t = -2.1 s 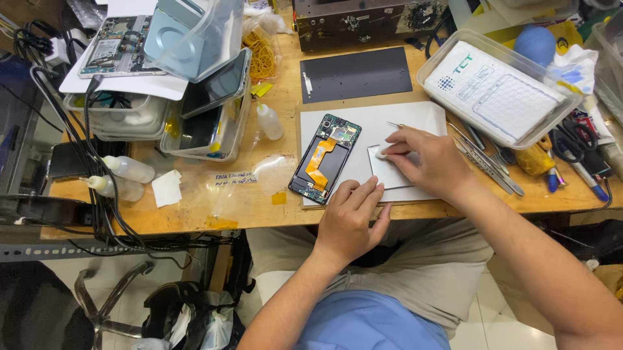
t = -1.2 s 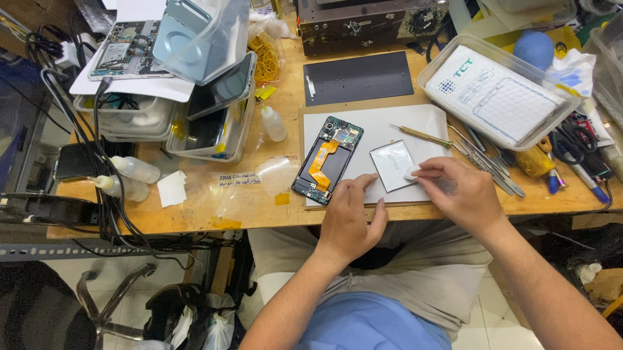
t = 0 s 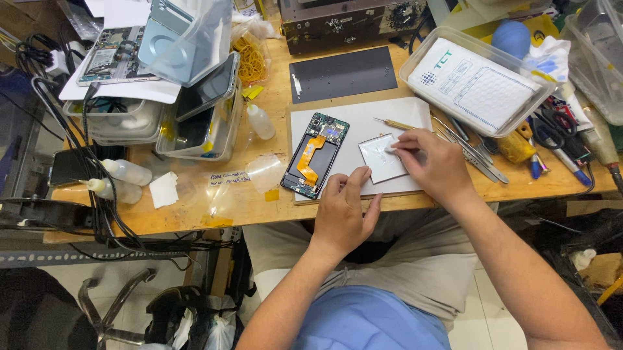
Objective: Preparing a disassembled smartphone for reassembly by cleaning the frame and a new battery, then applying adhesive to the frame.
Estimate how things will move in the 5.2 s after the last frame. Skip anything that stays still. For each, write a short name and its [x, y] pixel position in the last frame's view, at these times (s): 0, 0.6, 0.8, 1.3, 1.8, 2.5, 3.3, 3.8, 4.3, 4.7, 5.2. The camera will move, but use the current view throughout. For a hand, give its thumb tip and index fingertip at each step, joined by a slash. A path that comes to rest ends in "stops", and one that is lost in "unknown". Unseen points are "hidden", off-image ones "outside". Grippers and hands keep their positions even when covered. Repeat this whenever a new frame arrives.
small white cleaning wipe: [393, 146] [379, 187] [375, 197] [159, 188] [174, 185] stops
white and blue adhesive tube: [574, 107] [574, 107] [574, 107] [574, 107] [574, 107] [574, 107] [596, 121] [597, 120] [599, 186] [525, 176] [521, 184]
left hand: [376, 196]/[367, 169] [383, 215]/[367, 169] [381, 213]/[363, 181] [148, 190]/[142, 189] [299, 192]/[293, 219] [393, 190]/[370, 152] [377, 189]/[367, 148] [391, 176]/[389, 136] [374, 184]/[388, 143] [374, 186]/[384, 148] [374, 186]/[382, 152]
right hand: [397, 151]/[398, 142] [384, 191]/[385, 177] [385, 194]/[389, 178] [379, 194]/[381, 190] [484, 183]/[487, 183] [599, 148]/[603, 148] outside [605, 145]/outside outside [548, 197]/[574, 191] [542, 204]/[556, 194]

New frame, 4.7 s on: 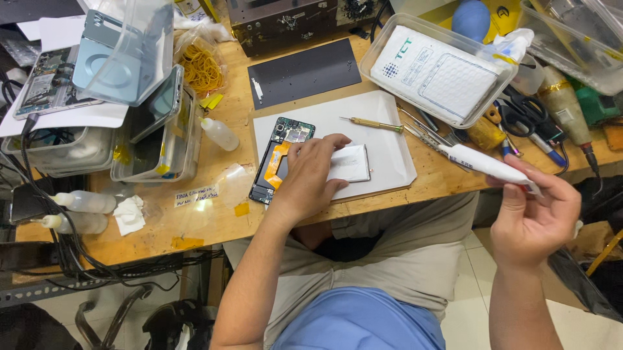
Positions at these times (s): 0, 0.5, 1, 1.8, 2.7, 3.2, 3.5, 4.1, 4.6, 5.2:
white and blue adhesive tube: [487, 165] [485, 173] [515, 178] [556, 95] [557, 108] stops
slim metal blade tool: hidden hidden hidden hidden [443, 134] [443, 134] [456, 136] [477, 155] [502, 178] [419, 189]
left hand: [343, 186]/[347, 147] [342, 186]/[345, 151] [340, 186]/[346, 153] [338, 184]/[350, 150] [337, 182]/[346, 147] [333, 183]/[343, 146] [332, 183]/[341, 144] [287, 180]/[286, 183] [343, 182]/[335, 151] [350, 182]/[348, 160]
right hand: [512, 184]/[537, 175] [508, 191]/[522, 178] [546, 191]/[561, 184] [567, 116]/[583, 105] [581, 135]/[595, 124] [461, 140]/[462, 131] [458, 143]/[465, 143] [486, 166]/[488, 158] [492, 173]/[494, 166] [408, 186]/[411, 184]

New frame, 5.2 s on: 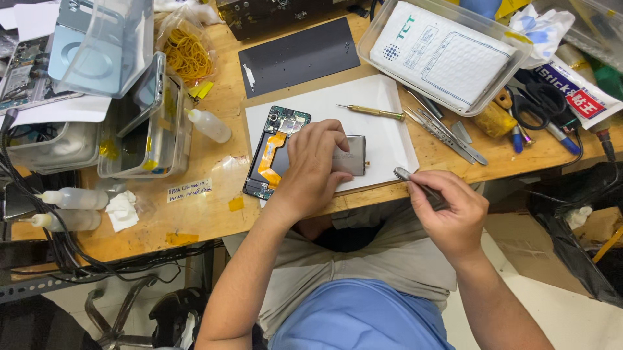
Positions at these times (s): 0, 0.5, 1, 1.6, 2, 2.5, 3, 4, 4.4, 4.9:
silver phone battery: [346, 156] [345, 155] [341, 148] [331, 148] stops
slim metal blade tool: [419, 185] [469, 150] [434, 127] [292, 145] hidden hidden hidden outside outside outside
left hand: [348, 175]/[345, 152] [345, 178]/[344, 149] [345, 164]/[343, 139] [269, 135]/[279, 134] [168, 81]/[162, 103] outside [181, 10]/outside outside outside outside
right hand: [408, 180]/[411, 178] [462, 148]/[467, 145] [432, 128]/[440, 129] [327, 144]/[310, 126] outside outside outside outside outside outside

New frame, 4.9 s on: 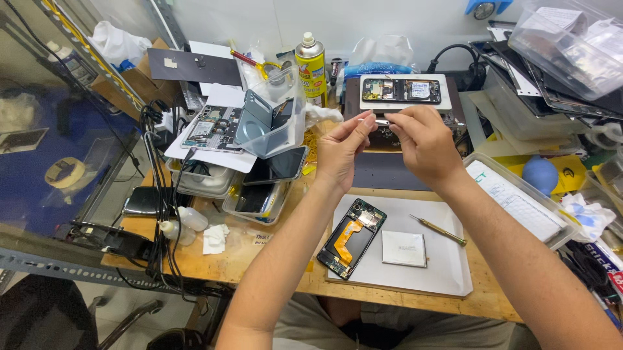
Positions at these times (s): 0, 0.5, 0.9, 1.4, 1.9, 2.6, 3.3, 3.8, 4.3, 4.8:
slim metal blade tool: [383, 122] [378, 123] [368, 120] [327, 72] [281, 53] [286, 51] [498, 251] [472, 265] [460, 266] [469, 262]
left hand: [373, 119]/[368, 110] [368, 117]/[362, 110] [357, 116]/[353, 108] [334, 150]/[339, 141] [309, 244]/[317, 235] [305, 241]/[312, 238] [407, 274]/[411, 267] [414, 268]/[417, 260] stops
right hand: [392, 122]/[388, 115] [386, 125]/[383, 122] [379, 125]/[373, 121] [338, 76]/[334, 76] [304, 52]/[300, 58] [300, 48]/[299, 55] [493, 249]/[471, 243] [452, 257]/[452, 258] [442, 260]/[442, 259] [453, 256]/[450, 258]

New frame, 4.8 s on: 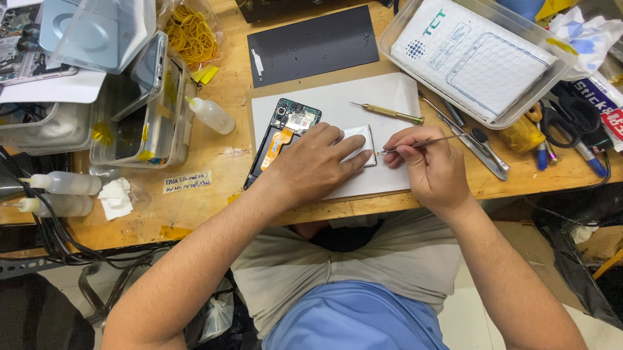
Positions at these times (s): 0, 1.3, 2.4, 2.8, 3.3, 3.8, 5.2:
slim metal blade tool: [423, 143] [418, 139] [415, 140] [440, 120] [419, 132] [414, 135] [410, 134]
right hand: [403, 141]/[401, 144] [395, 142]/[395, 143] [394, 140]/[392, 144] [406, 134]/[408, 123] [389, 142]/[388, 142] stops

